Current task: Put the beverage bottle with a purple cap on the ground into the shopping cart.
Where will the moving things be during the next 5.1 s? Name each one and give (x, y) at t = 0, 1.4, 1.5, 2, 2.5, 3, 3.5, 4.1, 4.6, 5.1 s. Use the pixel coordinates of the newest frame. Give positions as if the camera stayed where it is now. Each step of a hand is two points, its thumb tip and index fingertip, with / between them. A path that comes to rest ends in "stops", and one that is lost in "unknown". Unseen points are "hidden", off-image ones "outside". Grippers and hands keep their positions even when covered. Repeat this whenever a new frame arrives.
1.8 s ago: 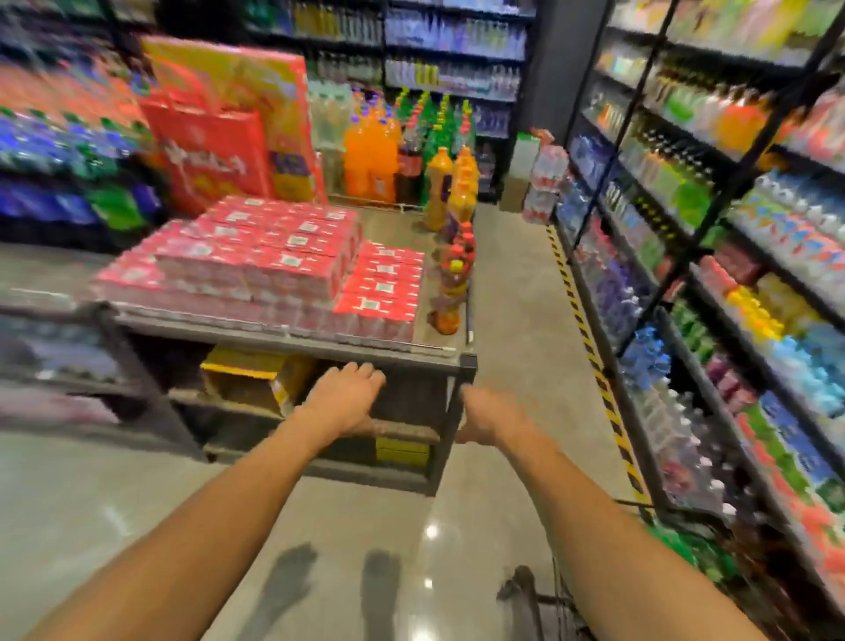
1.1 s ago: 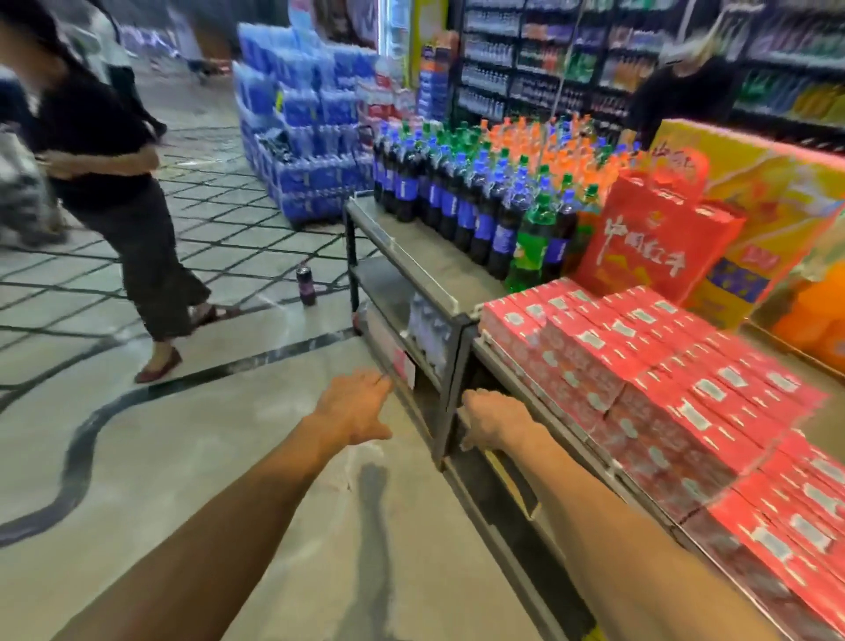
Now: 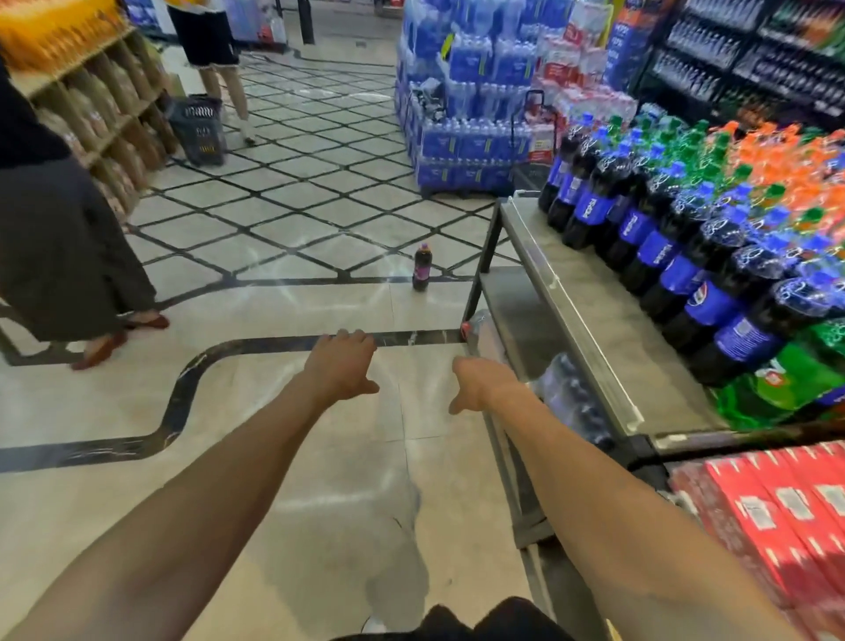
left hand: (380, 384)/(373, 342) (355, 182)/(350, 165) (354, 175)/(350, 160) (378, 144)/(377, 132) (398, 139)/(397, 131) (412, 159)/(412, 160) (413, 215)/(417, 213) (423, 257)/(432, 250) (431, 244)/(427, 240) (434, 233)/(429, 231)
right hand: (451, 408)/(459, 375) (410, 198)/(415, 187) (409, 191)/(415, 182) (424, 162)/(430, 157) (435, 161)/(443, 158) (434, 182)/(446, 187) (427, 230)/(438, 235) (420, 280)/(430, 282) (417, 266)/(431, 267) (417, 258)/(431, 257)

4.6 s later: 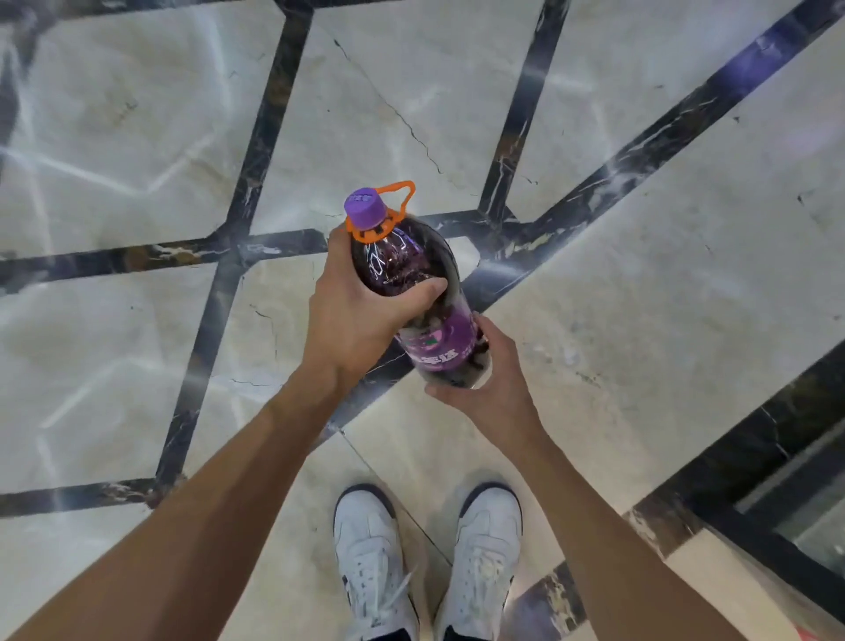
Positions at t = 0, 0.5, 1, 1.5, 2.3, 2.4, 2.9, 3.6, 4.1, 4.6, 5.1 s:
dark soda bottle with purple cap and label: (422, 301) (416, 281) hidden hidden hidden hidden hidden hidden hidden hidden hidden
left hand: (441, 283)/(381, 225) (434, 226)/(364, 179) unknown
right hand: (423, 390)/(465, 320) (407, 373)/(452, 297) unknown

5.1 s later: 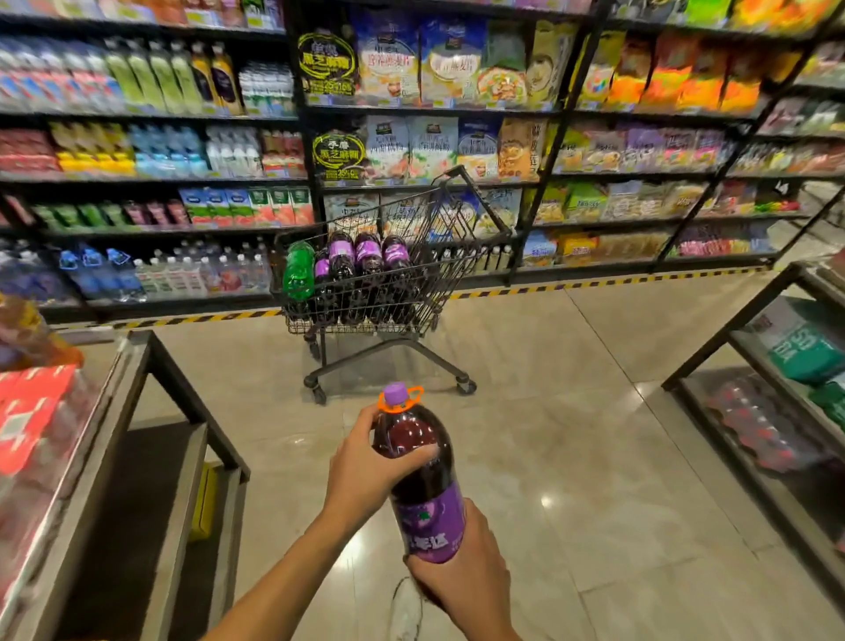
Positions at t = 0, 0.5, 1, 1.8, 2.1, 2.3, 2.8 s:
dark soda bottle with purple cap and label: (421, 481) (420, 323) (420, 248) (430, 173) (424, 196) (423, 211) (419, 233)
left hand: (435, 451)/(400, 402) (432, 289)/(404, 272) (427, 219)/(410, 208) (441, 140)/(422, 141) (432, 170)/(419, 171) (432, 187)/(418, 194) (423, 217)/(416, 218)
right hand: (405, 553)/(445, 513) (410, 371)/(441, 347) (411, 281)/(435, 270) (419, 205)/(436, 199) (412, 220)/(428, 221) (411, 226)/(428, 232) (407, 244)/(428, 253)

